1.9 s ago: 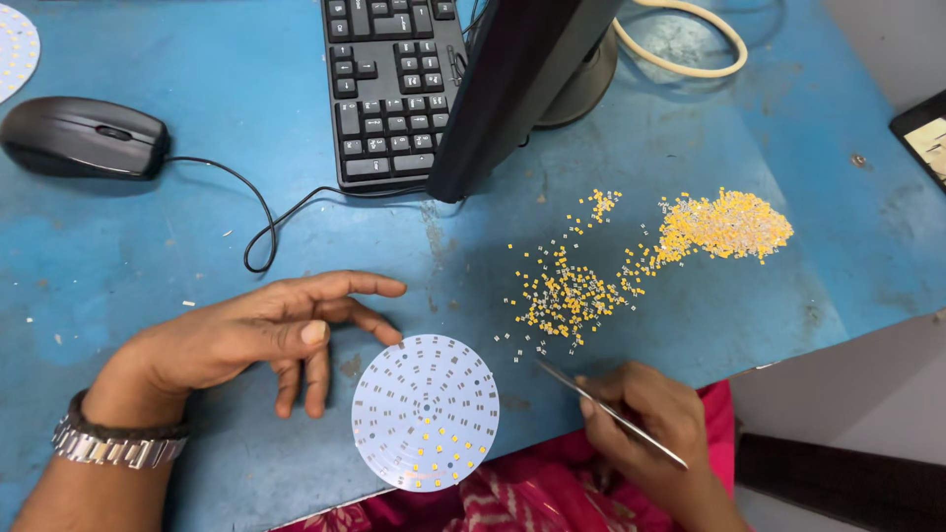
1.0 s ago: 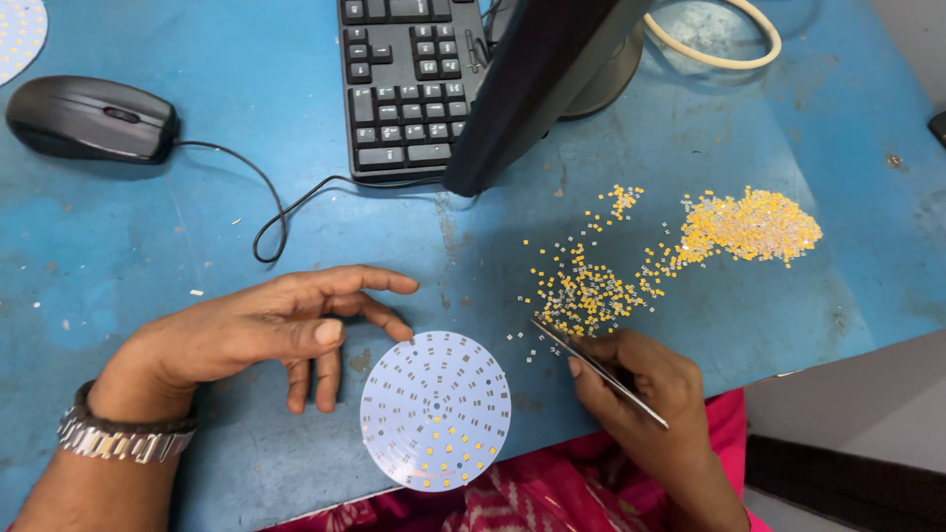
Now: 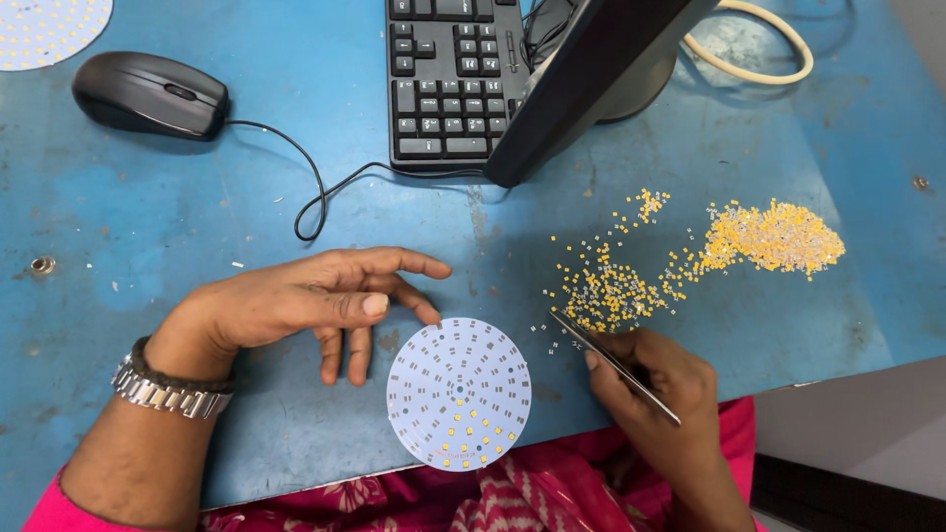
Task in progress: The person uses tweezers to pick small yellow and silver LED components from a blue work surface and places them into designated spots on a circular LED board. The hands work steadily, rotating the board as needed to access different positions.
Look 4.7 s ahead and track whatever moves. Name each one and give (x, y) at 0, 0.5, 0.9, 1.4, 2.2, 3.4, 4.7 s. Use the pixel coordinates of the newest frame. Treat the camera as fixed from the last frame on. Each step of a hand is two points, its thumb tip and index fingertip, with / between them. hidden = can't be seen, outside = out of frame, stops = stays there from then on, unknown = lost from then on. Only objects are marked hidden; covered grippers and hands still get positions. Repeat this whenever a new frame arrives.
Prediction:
metal tweezers: (616, 368) (571, 439) (572, 415) (573, 400) (601, 380) (645, 341) (542, 362)
small yellow LED chip: (553, 310) (480, 400) (471, 399) (463, 388) stops
left hand: (388, 306)/(445, 272) (393, 303)/(448, 272) (405, 305)/(449, 273) (395, 303)/(446, 270) (392, 297)/(444, 268) (375, 300)/(433, 271) (405, 280)/(447, 257)
right hand: (592, 356)/(609, 347) (546, 434)/(549, 419) (548, 422)/(547, 409) (548, 409)/(546, 389) (568, 373)/(577, 362) (612, 323)/(622, 313) (526, 382)/(511, 363)

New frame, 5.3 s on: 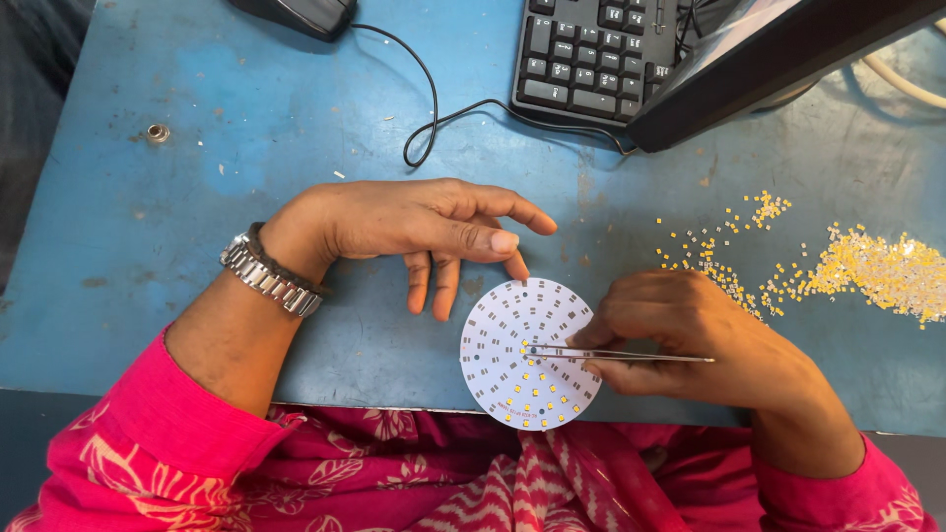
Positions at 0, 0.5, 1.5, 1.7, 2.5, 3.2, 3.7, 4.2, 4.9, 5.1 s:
metal tweezers: (621, 355) (721, 428) (710, 435) (677, 440) (690, 396) (700, 393) (603, 407) (575, 403) (757, 401) (670, 410)
small yellow LED chip: hidden hidden hidden hidden hidden (652, 315) (531, 337) (518, 325) (515, 333) (515, 333)
left hand: (515, 245)/(545, 231) (494, 252)/(539, 231) (458, 201)/(510, 206) (459, 210)/(510, 211) (453, 220)/(502, 217) (462, 221)/(510, 216) (510, 236)/(539, 224) (503, 235)/(540, 225) (479, 247)/(525, 236) (474, 244)/(518, 234)
right hand: (603, 374)/(589, 348) (692, 411)/(698, 407) (677, 419)/(686, 408) (654, 430)/(664, 412) (664, 382)/(680, 367) (678, 377)/(696, 368) (573, 390)/(589, 380) (551, 388)/(568, 376) (735, 358)/(750, 363) (651, 391)/(670, 385)

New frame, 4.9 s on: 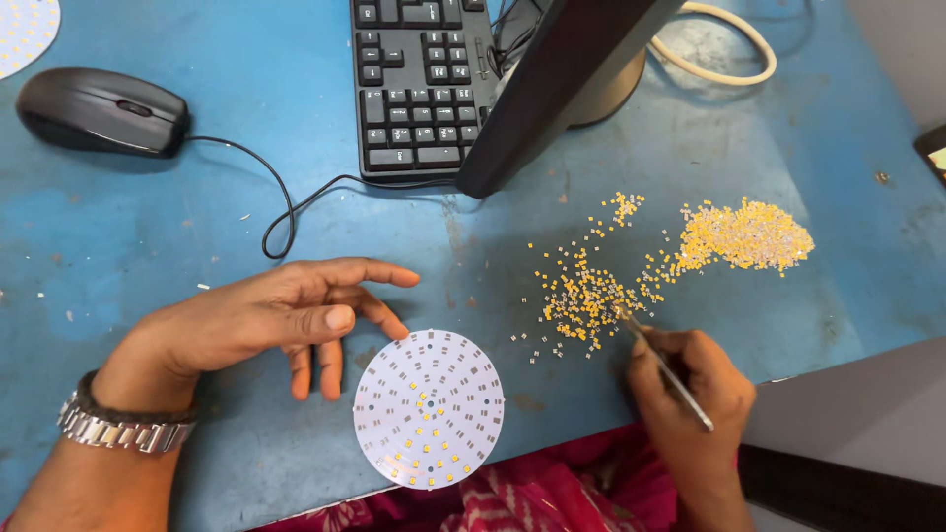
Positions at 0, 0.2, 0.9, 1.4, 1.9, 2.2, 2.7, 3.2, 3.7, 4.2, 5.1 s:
metal tweezers: (668, 374) (593, 408) (612, 430) (619, 424) (534, 417) (532, 400) (536, 406) (516, 424) (509, 428) (717, 335) (592, 416)
small yellow LED chip: hidden hidden (532, 375) (535, 375) (444, 394) (439, 382) (445, 386) hidden hidden hidden hidden
left hand: (348, 316)/(412, 284) (343, 315)/(405, 284) (347, 323)/(414, 285) (356, 319)/(417, 281) (388, 302)/(437, 274) (391, 299)/(442, 270) (389, 299)/(441, 271) (389, 299)/(438, 271) (386, 299)/(435, 270) (362, 319)/(426, 282) (359, 324)/(421, 289)
right hand: (639, 340)/(653, 341) (573, 396)/(587, 385) (587, 419)/(599, 404) (589, 419)/(595, 401) (511, 427)/(511, 409) (508, 410)/(507, 392) (511, 412)/(509, 393) (488, 413)/(501, 401) (484, 417)/(497, 406) (693, 310)/(705, 312) (567, 403)/(583, 391)

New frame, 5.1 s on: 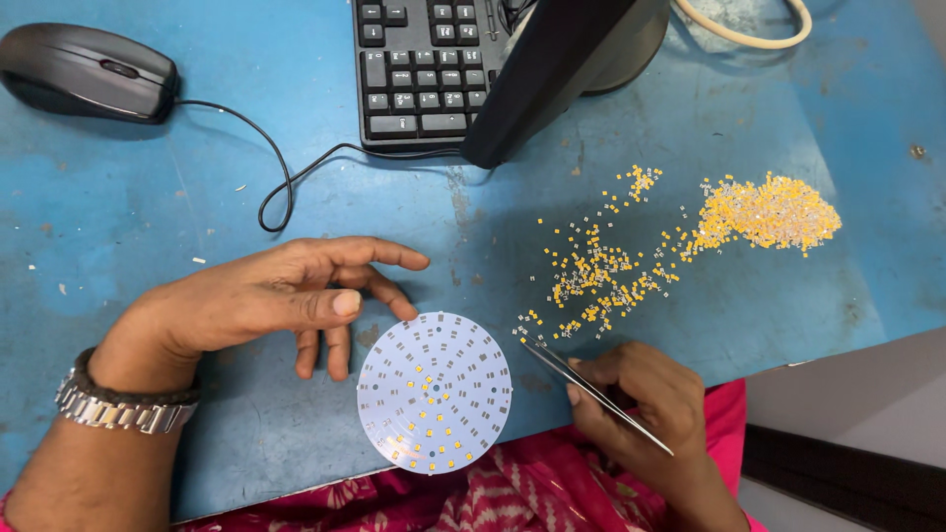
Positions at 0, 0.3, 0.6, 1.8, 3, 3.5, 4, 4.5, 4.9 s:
metal tweezers: (599, 398) (535, 403) (492, 409) (606, 370) (512, 390) (614, 378) (613, 382) (610, 381) (697, 336)
small yellow LED chip: (523, 340) (455, 346) (417, 349) (410, 357) (410, 357) (410, 357) (410, 357) (410, 357) hidden
left hand: (359, 302)/(425, 267) (378, 289)/(434, 252) (384, 287)/(436, 253) (371, 298)/(429, 259) (387, 288)/(438, 250) (366, 300)/(431, 258) (359, 302)/(426, 262) (361, 301)/(426, 264) (357, 304)/(417, 267)
right hand: (573, 384)/(590, 373) (512, 393)/(522, 384) (468, 396)/(483, 390) (578, 354)/(595, 343) (491, 388)/(497, 369) (592, 368)/(604, 355) (588, 367)/(600, 351) (587, 368)/(597, 353) (730, 347)/(715, 370)

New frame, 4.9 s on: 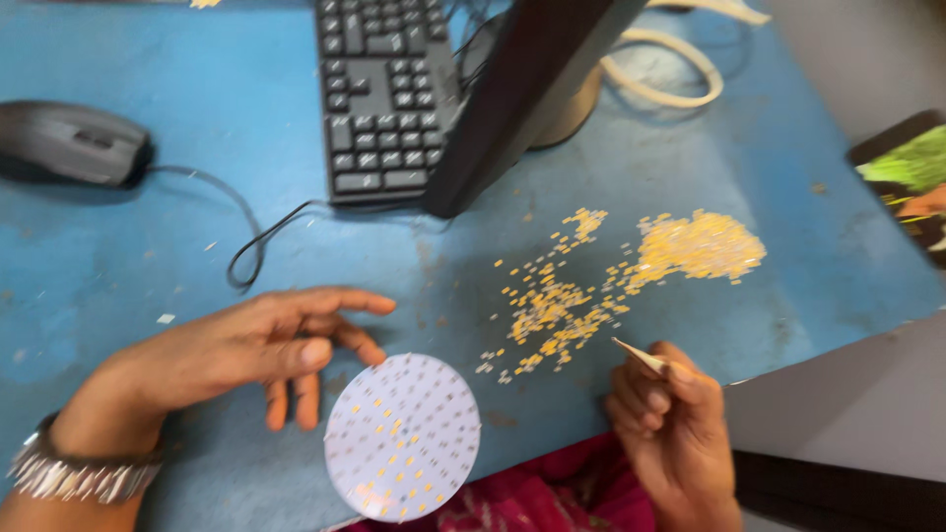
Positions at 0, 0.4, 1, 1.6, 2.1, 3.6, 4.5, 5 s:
metal tweezers: (650, 362) (585, 393) (583, 404) (548, 432) (542, 429) (573, 416) (520, 501) (604, 434)
small yellow LED chip: hidden hidden (492, 361) (438, 426) (434, 428) hidden (430, 435) (430, 435)
left hand: (323, 352)/(384, 312) (347, 331)/(399, 297) (347, 340)/(404, 296) (354, 336)/(403, 296) (353, 335)/(401, 295) (345, 340)/(400, 298) (357, 337)/(405, 296) (335, 350)/(392, 312)
right hand: (680, 370)/(670, 393) (570, 389)/(570, 391) (559, 392)/(570, 385) (529, 440)/(531, 424) (521, 440)/(519, 422) (543, 416)/(546, 402) (495, 482)/(508, 479) (575, 412)/(590, 412)

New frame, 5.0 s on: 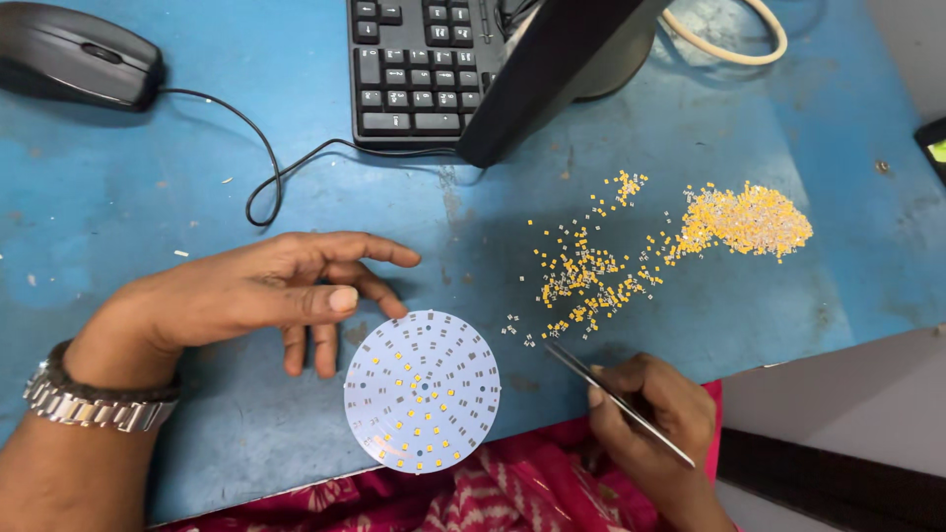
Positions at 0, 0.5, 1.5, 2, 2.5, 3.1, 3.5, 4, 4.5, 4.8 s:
metal tweezers: (621, 405) (617, 401) (606, 430) (641, 404) (642, 402) (636, 396) (526, 394) (503, 381) (561, 375) (633, 345)
left hand: (358, 298)/(414, 265) (358, 300)/(419, 262) (358, 302)/(424, 259) (329, 310)/(391, 270) (331, 308)/(392, 270) (370, 290)/(421, 251) (388, 274)/(435, 245) (395, 274)/(441, 247) (380, 289)/(429, 251) (358, 301)/(419, 262)
right hand: (593, 381)/(608, 383) (591, 382)/(605, 382) (579, 407)/(594, 407) (627, 385)/(639, 383) (624, 382)/(638, 380) (606, 374)/(609, 370) (495, 393)/(506, 379) (478, 380)/(492, 366) (534, 367)/(545, 357) (608, 332)/(617, 325)

